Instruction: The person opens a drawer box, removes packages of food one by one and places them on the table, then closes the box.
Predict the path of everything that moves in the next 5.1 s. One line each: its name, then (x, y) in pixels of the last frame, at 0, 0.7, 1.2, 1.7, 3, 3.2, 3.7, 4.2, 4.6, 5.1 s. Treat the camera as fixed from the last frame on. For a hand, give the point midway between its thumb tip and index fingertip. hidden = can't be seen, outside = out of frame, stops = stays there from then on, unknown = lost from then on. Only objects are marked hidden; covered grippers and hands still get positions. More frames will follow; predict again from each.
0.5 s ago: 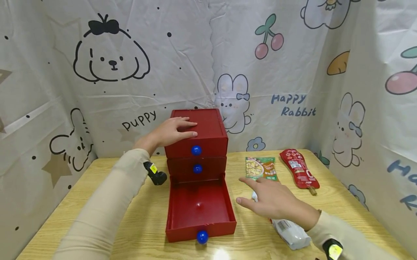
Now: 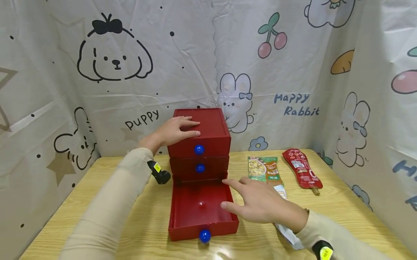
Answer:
red drawer with blue knob: (203, 212) (203, 212) (203, 212) (202, 212) (201, 211) (201, 210) (201, 209) (202, 206) (202, 204) (202, 202)
right hand: (221, 191) (196, 216) (194, 231) (203, 224) (202, 230) (202, 230) (202, 229) (202, 224) (202, 220) (202, 217)

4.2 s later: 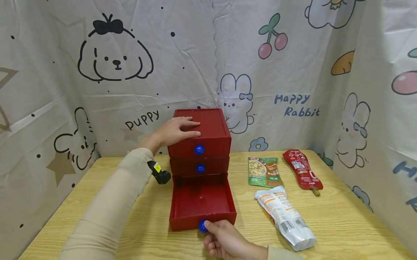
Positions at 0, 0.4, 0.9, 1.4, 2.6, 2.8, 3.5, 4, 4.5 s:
red drawer with blue knob: (202, 207) (202, 204) (202, 203) (202, 200) (201, 195) (201, 194) (200, 190) (200, 181) hidden
right hand: (203, 225) (202, 221) (202, 218) (202, 214) (200, 205) (200, 203) (200, 197) (200, 185) unknown

